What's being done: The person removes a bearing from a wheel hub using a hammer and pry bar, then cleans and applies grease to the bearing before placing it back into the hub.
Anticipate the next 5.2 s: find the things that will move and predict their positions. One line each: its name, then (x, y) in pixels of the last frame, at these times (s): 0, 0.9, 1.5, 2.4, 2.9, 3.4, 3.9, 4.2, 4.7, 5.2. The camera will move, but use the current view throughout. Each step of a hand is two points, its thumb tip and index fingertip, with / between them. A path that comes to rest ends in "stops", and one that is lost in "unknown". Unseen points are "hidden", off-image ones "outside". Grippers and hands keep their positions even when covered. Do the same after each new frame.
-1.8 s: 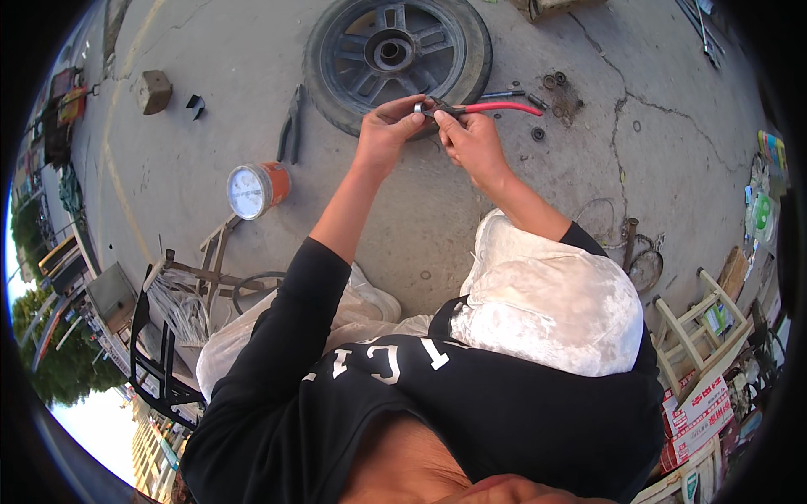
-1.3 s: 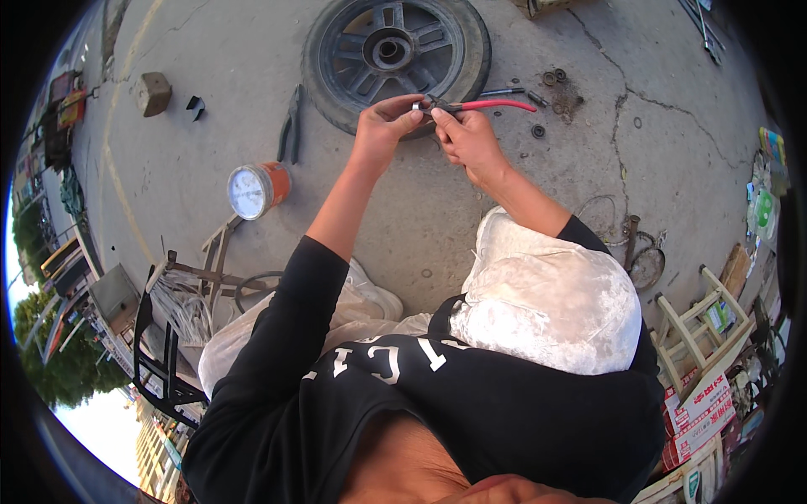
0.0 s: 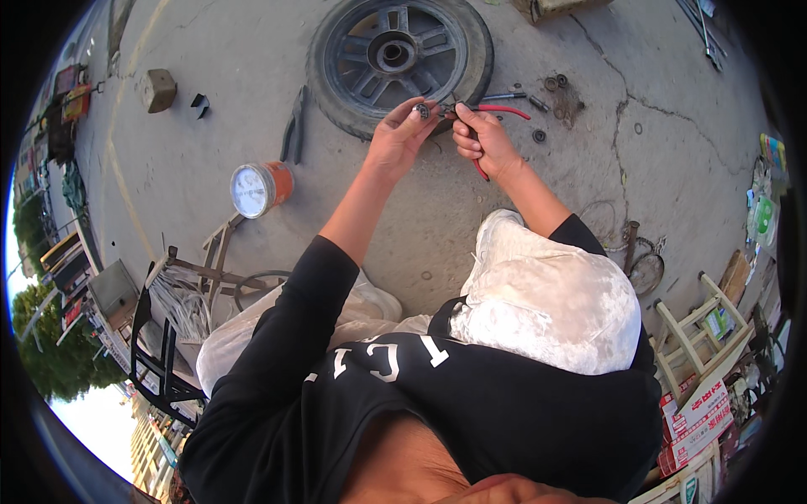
small steel ball bearing: (422, 111) (391, 94) (395, 98) (199, 171) (229, 201) (246, 192) (243, 163) (240, 154) (228, 171) (217, 186)
red-handled pliers: (474, 115) (494, 100) (498, 81) (491, 179) stops
orange grease tub: (264, 188) (264, 188) (264, 188) (264, 188) (264, 188) (253, 184) (266, 186) (257, 188) (252, 190) (223, 214)
round white tub lid: (250, 192) (250, 192) (250, 192) (250, 192) (250, 192) (255, 182) (279, 165) (269, 169) (245, 170) (312, 211)
left hand: (416, 108)/(424, 98) (381, 92)/(388, 84) (382, 92)/(395, 86) (185, 170)/(205, 151) (220, 207)/(225, 196) (237, 198)/(241, 188) (245, 161)/(234, 155) (242, 150)/(233, 143) (238, 164)/(238, 156) (216, 187)/(217, 179)
right hand: (461, 105)/(450, 119) (468, 99)/(472, 116) (478, 84)/(490, 98) (522, 133)/(521, 116) (291, 193)/(252, 174) (272, 200)/(240, 170) (254, 174)/(288, 130) (269, 186)/(264, 139) (245, 178)/(245, 138) (270, 172)/(258, 173)

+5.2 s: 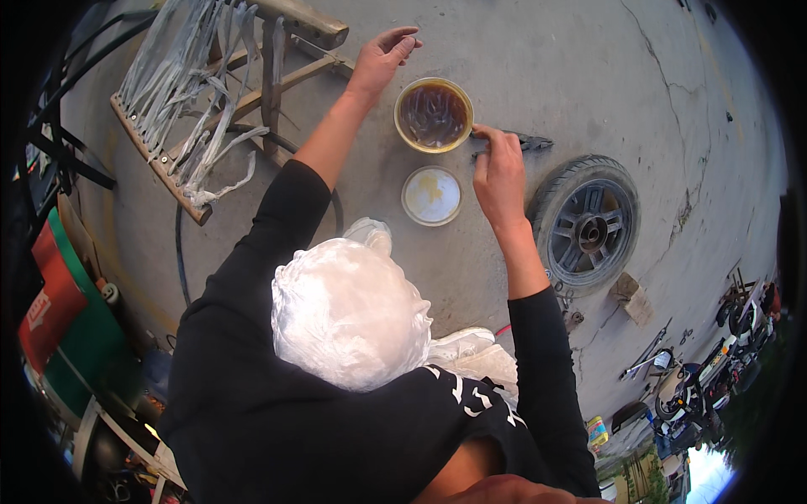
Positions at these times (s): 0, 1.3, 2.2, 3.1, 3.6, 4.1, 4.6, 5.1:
small steel ball bearing: (411, 39) (483, 113) (494, 124) (501, 138) (496, 140) (492, 141) (428, 74) (441, 84)
left hand: (415, 42)/(419, 34) (472, 110)/(486, 99) (483, 121)/(493, 109) (495, 151)/(499, 126) (489, 151)/(495, 129) (475, 128)/(492, 131) (407, 67)/(427, 61) (430, 91)/(444, 74)
right hand: (483, 153)/(475, 132) (518, 174)/(529, 162) (517, 182)/(510, 175) (519, 194)/(505, 184) (532, 193)/(534, 177) (513, 192)/(503, 188) (444, 134)/(441, 127) (495, 142)/(490, 132)

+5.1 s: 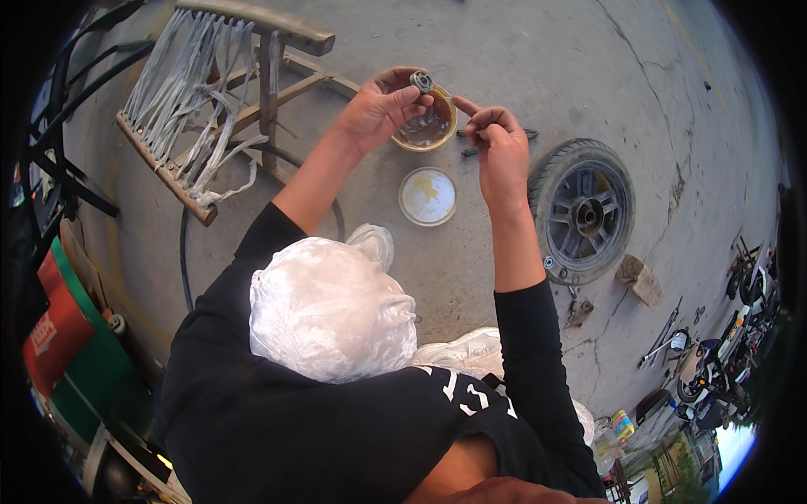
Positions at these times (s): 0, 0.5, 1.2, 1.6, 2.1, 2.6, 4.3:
small steel ball bearing: (421, 82) (453, 103) (457, 109) (459, 116) (459, 120) (410, 88) (449, 109)
left hand: (412, 89)/(423, 73) (445, 106)/(455, 94) (445, 107)/(455, 99) (447, 109)/(456, 105) (440, 106)/(458, 114) (391, 81)/(413, 76) (439, 110)/(448, 98)
right hand: (478, 130)/(472, 120) (493, 147)/(482, 141) (492, 149)/(476, 136) (501, 151)/(502, 139) (493, 162)/(490, 169) (451, 136)/(446, 134) (481, 163)/(474, 159)

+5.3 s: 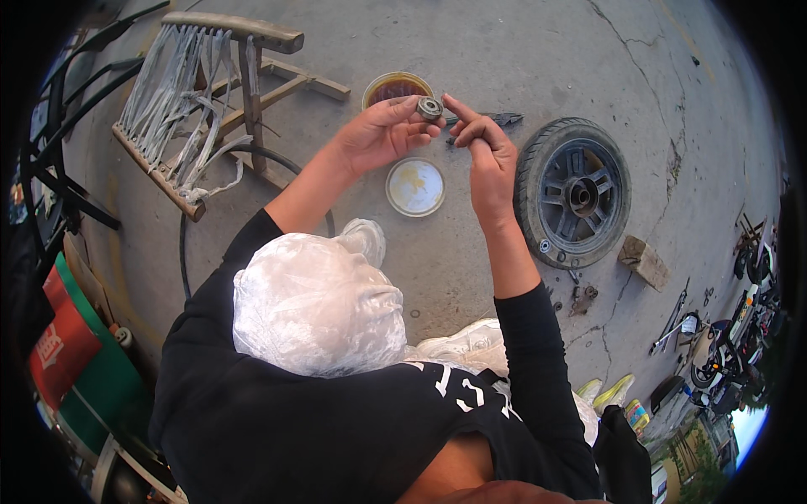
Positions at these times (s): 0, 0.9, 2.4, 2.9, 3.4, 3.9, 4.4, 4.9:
small steel ball bearing: (430, 108) (434, 112) (425, 126) (428, 137) (506, 193) (585, 240) (590, 270) (592, 274)
black bearing seal ring: hidden hidden hidden hidden (570, 260) (578, 262) (589, 268) (589, 272)
left hand: (408, 93)/(433, 104) (415, 102)/(433, 97) (409, 112)/(432, 117) (419, 129)/(430, 127) (513, 192)/(506, 184) (588, 237)/(589, 231) (590, 265)/(593, 258) (593, 269)/(593, 262)
right hand: (470, 140)/(463, 145) (465, 146)/(462, 152) (460, 172)/(464, 178) (503, 226)/(501, 214) (569, 274)/(576, 263) (579, 267)/(581, 267) (598, 282)/(594, 275) (599, 283)/(594, 277)

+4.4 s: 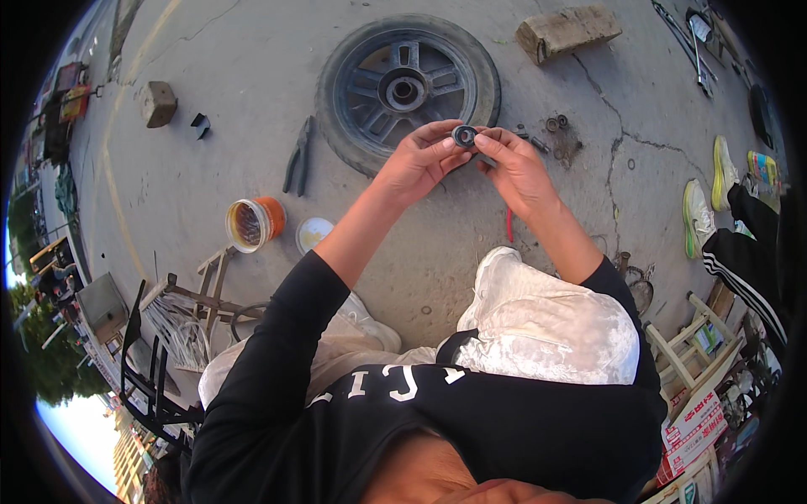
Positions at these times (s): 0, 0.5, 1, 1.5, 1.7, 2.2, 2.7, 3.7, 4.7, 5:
small steel ball bearing: (464, 136) (474, 137) (473, 135) (477, 136) (477, 138) (471, 143) (468, 147) (469, 146) (478, 126) (480, 128)
black bearing seal ring: (464, 135) (473, 136) (471, 134) (475, 135) (475, 136) (470, 142) (467, 143) (468, 145) (478, 126) (480, 128)
left hand: (451, 136)/(460, 122) (459, 135)/(468, 122) (459, 135)/(467, 120) (462, 136)/(467, 126) (464, 136)/(464, 129) (459, 142)/(460, 135) (460, 139)/(461, 135) (464, 146)/(466, 137) (422, 154)/(419, 139) (424, 162)/(415, 144)
right hand: (483, 135)/(477, 133) (489, 133)/(483, 133) (490, 132)/(485, 131) (486, 137)/(481, 133) (484, 140)/(481, 135) (477, 143)/(476, 137) (469, 149)/(472, 145) (474, 143)/(472, 137) (479, 128)/(485, 132) (479, 133)/(488, 127)

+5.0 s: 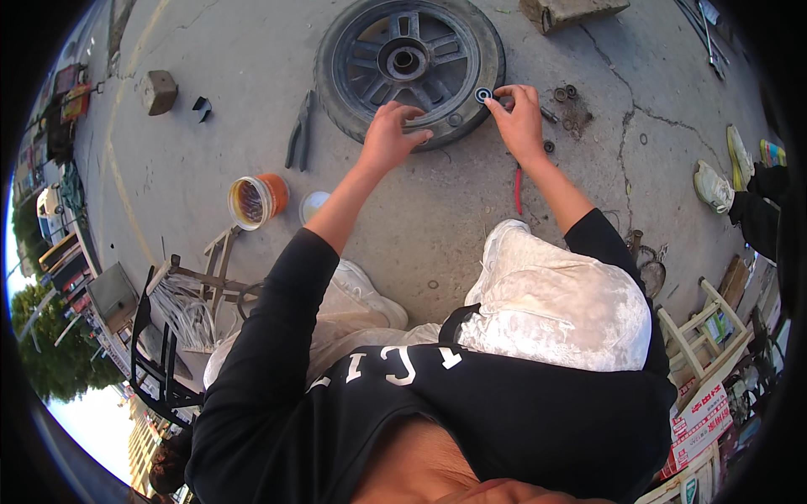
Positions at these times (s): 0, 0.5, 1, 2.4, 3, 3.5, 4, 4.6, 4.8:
small steel ball bearing: (426, 136) (427, 133) (256, 210) (250, 231) (246, 229) (235, 218) stops
left hand: (428, 132)/(419, 114) (425, 146)/(421, 123) (265, 220)/(256, 205) (247, 238)/(249, 222) (245, 235)/(244, 223) (239, 225)/(231, 214) stops
right hand: (485, 102)/(495, 96) (455, 128)/(453, 119) (407, 130)/(380, 131) (264, 198)/(252, 201) (252, 202)/(244, 200) (240, 208)/(231, 195) (249, 213)/(238, 199) (258, 216)/(232, 213) (264, 210)/(232, 213)

